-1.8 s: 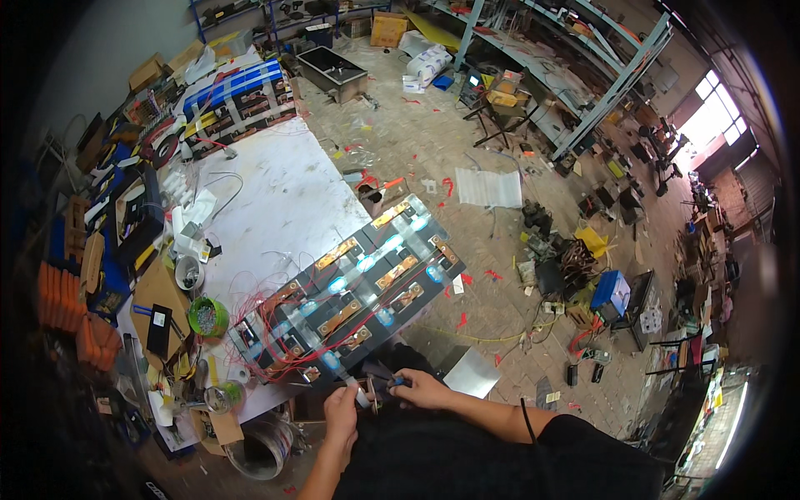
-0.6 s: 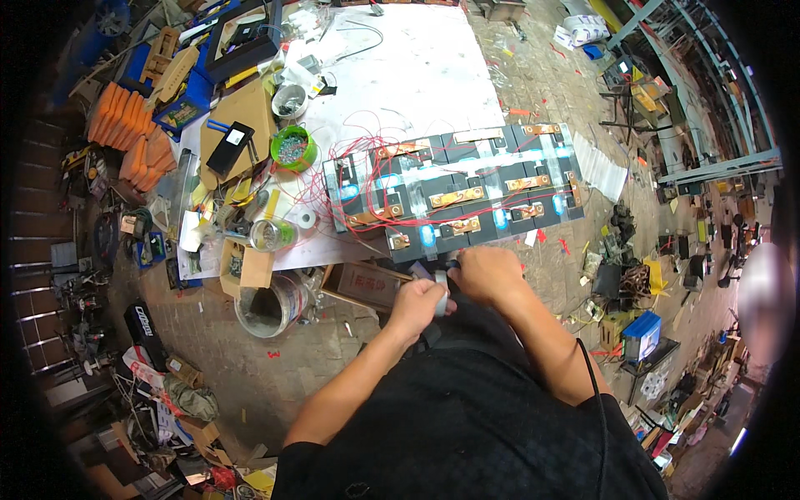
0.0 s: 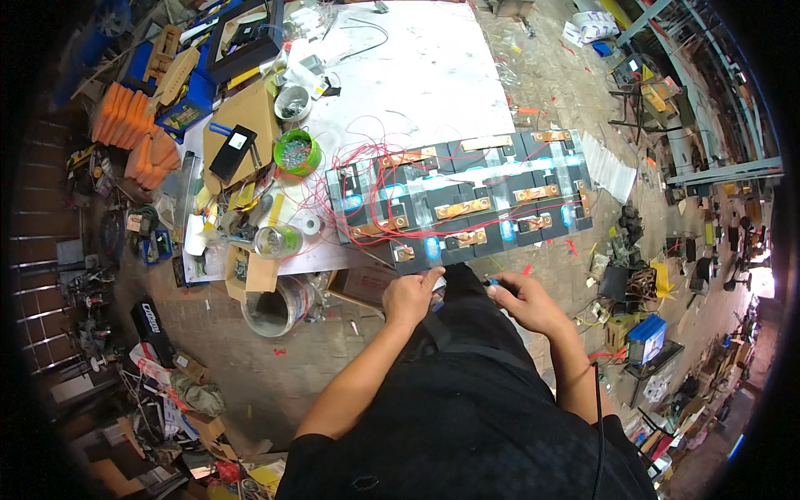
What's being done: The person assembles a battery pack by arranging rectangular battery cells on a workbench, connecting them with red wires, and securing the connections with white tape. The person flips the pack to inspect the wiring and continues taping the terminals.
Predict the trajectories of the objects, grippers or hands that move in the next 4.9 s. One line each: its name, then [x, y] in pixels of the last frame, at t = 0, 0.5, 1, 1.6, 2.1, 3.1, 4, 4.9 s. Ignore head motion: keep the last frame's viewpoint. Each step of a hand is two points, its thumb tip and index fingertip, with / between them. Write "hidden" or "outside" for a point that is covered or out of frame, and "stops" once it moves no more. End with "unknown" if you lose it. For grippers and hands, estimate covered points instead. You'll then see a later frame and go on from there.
roll of white tape: [438, 290] [432, 293] [365, 308] [346, 310] [328, 303] [412, 256] [476, 250] [463, 264]
blue and black utility knife: [495, 284] [493, 270] [551, 382] [553, 359] [522, 318] [460, 246] [515, 251] [502, 260]
left hand: [440, 267]/[426, 293] [429, 303]/[429, 306] [366, 325]/[371, 324] [345, 322]/[351, 320] [326, 317]/[332, 315] [427, 269]/[432, 273] [362, 215]/[366, 209] [379, 241]/[390, 218]
right hand: [490, 291]/[488, 288] [476, 279]/[479, 276] [540, 401]/[540, 392] [591, 316]/[581, 330] unknown

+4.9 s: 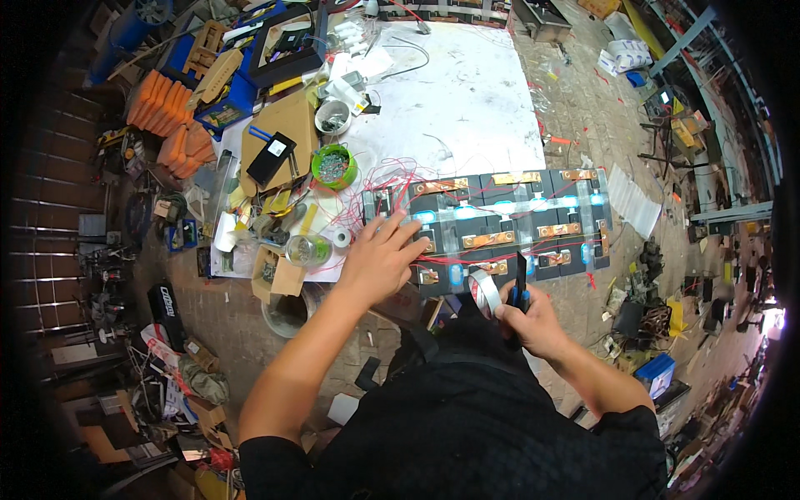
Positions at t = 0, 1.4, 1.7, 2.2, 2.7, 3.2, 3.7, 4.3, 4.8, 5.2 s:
roll of white tape: [484, 294] [495, 216] [499, 224] [494, 214] [461, 122] [470, 109] [483, 128] stops
blue and black utility knife: [520, 292] [530, 221] [533, 227] [524, 220] [475, 122] [474, 108] [470, 135] [427, 255] [433, 256] [440, 199]
bundle of red wires: [394, 231] [372, 238] [373, 243] [380, 245] [378, 237] [375, 233] [376, 244] [384, 233] [386, 231] [374, 222]
left hand: [407, 262]/[420, 241] [375, 259]/[379, 246] [380, 283]/[363, 273] [388, 264]/[383, 267] [361, 264]/[361, 272] [333, 250]/[335, 257] [380, 268]/[382, 269] [394, 246]/[383, 234] [406, 239]/[363, 228] [374, 235]/[352, 217]
right hand: [494, 309]/[500, 305] [507, 236]/[514, 231] [509, 242]/[513, 234] [503, 231]/[503, 223] [475, 140]/[478, 131] [479, 120]/[474, 103] [460, 149]/[462, 141] [419, 271]/[417, 251] [422, 273]/[417, 263] [438, 218]/[442, 196]

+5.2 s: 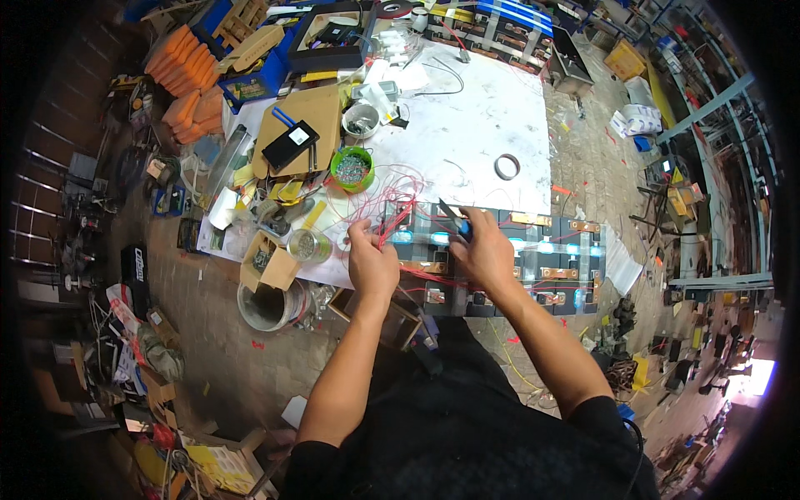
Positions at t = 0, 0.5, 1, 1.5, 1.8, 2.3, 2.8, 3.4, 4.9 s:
blue and black utility knife: [460, 224] [477, 110] [377, 206] [381, 206] [371, 227] [363, 197] [412, 183] [434, 185] [498, 165]
bundle of red wires: [389, 232] [366, 225] [354, 238] [347, 245] [345, 242] [348, 229] [354, 240] [356, 276] [364, 282]
left hand: [385, 245]/[367, 223] [358, 243]/[347, 218] [340, 227]/[332, 212] [338, 243]/[331, 236] [336, 244]/[327, 243] [360, 217]/[361, 220] [329, 244]/[339, 249] [329, 272]/[334, 274] [403, 302]/[401, 297]
right hand: [454, 241]/[462, 222] [468, 121]/[472, 121] [378, 225]/[386, 203] [368, 226]/[369, 216] [364, 241]/[367, 234] [360, 213]/[368, 203] [418, 198]/[421, 188] [444, 190]/[448, 183] [499, 177]/[502, 169]

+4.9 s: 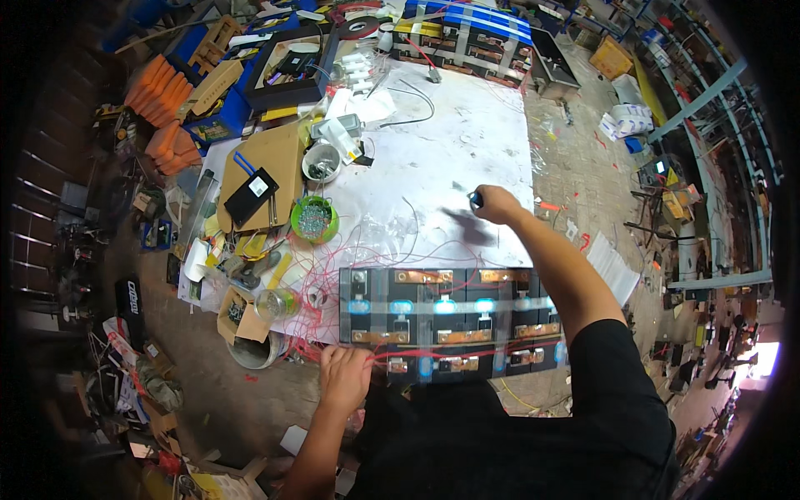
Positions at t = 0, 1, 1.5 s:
roll of white tape: hidden [493, 189] [395, 392]
blue and black utility knife: [474, 199] [452, 210] [452, 210]
bundle of red wires: [328, 347] [331, 347] [323, 329]
right hand: [476, 211]/[478, 202] [488, 200]/[492, 198] [395, 408]/[394, 387]

